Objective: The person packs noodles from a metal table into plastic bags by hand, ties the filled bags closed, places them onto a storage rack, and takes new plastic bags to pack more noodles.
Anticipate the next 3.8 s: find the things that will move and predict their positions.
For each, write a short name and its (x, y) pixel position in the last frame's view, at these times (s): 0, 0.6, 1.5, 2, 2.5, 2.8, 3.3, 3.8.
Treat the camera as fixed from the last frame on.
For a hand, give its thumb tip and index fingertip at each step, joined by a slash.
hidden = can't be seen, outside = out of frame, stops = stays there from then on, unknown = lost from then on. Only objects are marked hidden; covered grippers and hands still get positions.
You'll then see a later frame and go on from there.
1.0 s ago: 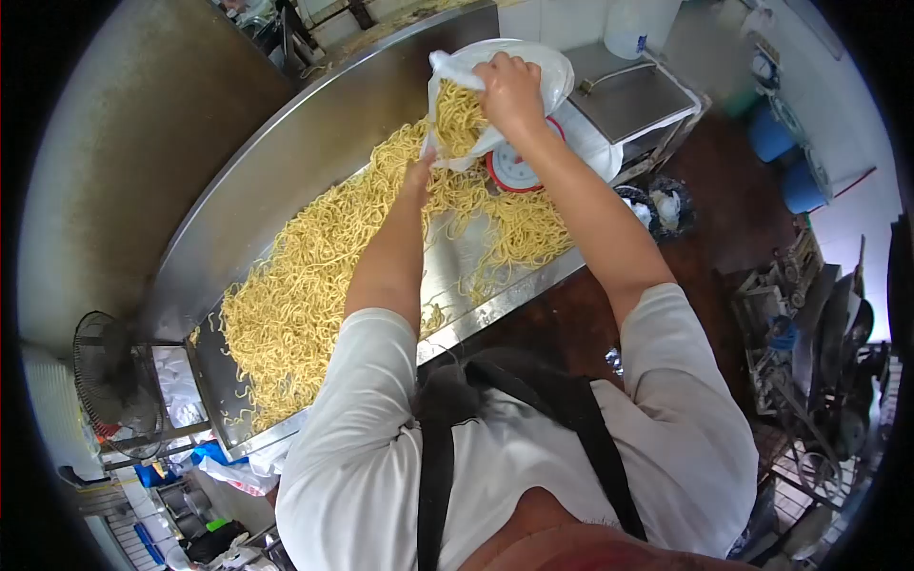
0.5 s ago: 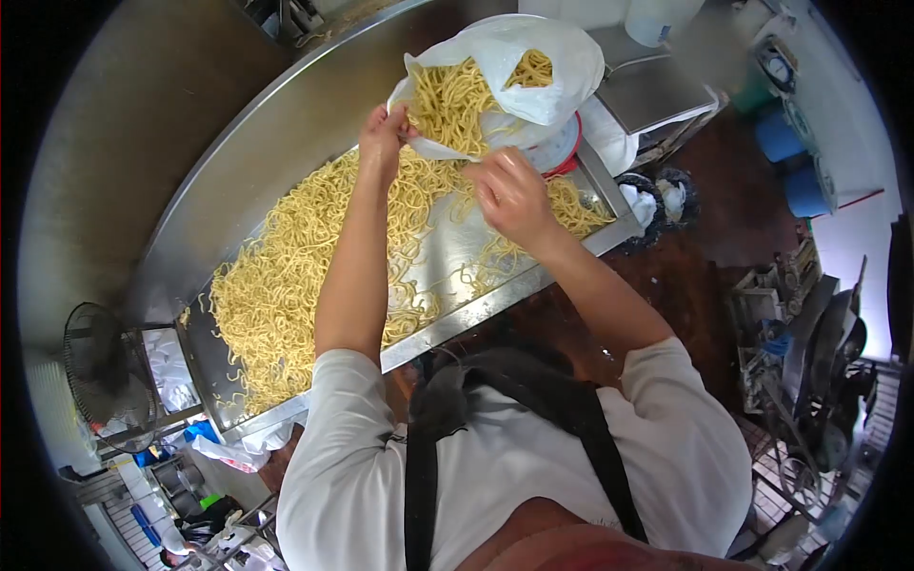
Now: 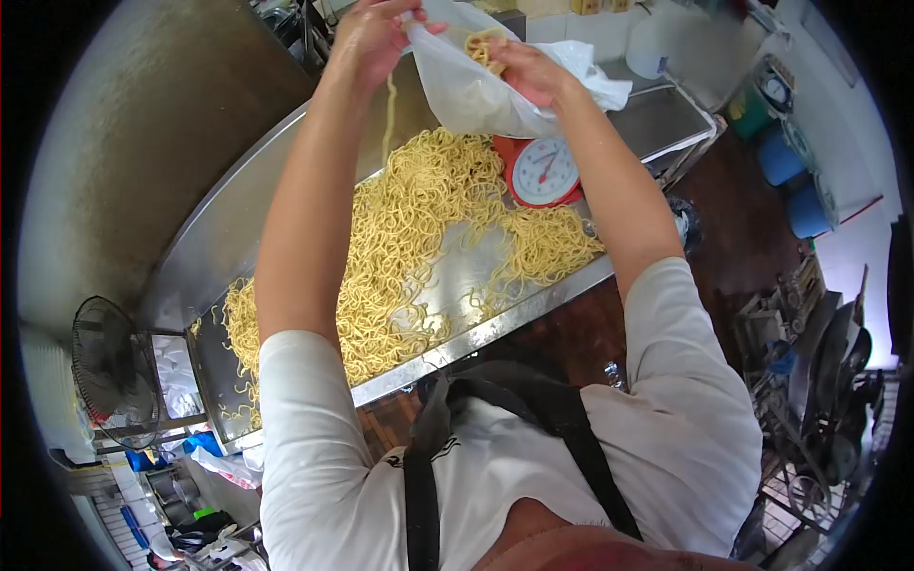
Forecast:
white plastic bag of noodles: (488, 79) (518, 91) (519, 117) (517, 88) (525, 80) (532, 74) (518, 83) (521, 91)
left hand: (414, 3)/outside (242, 79)/(248, 76) (473, 72)/(444, 69) (431, 16)/(433, 20) unknown
right hand: (476, 66)/(462, 57) (583, 54)/(575, 47) (559, 47)/(561, 46) (567, 30)/(576, 35) unknown

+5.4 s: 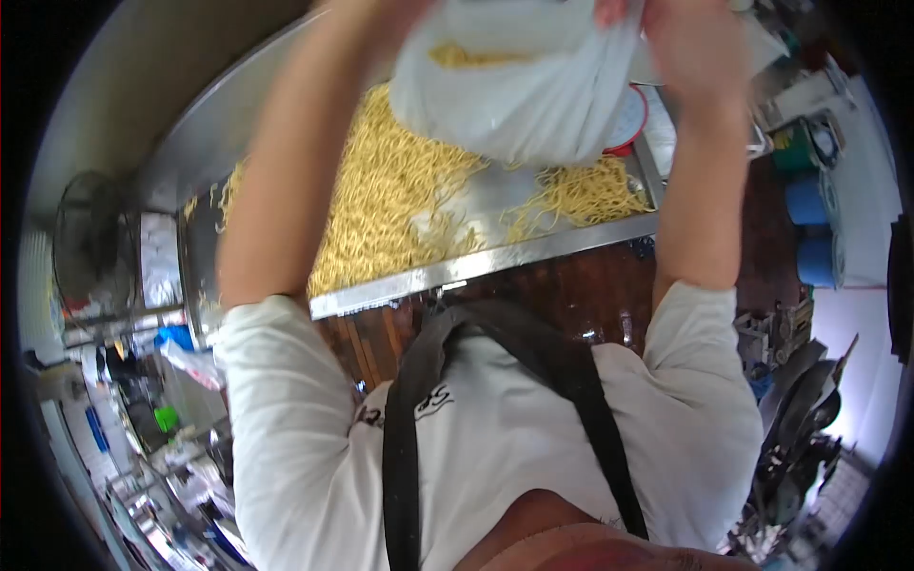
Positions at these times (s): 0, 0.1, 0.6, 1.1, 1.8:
white plastic bag of noodles: hidden (471, 162) (366, 247) (408, 197) (404, 227)

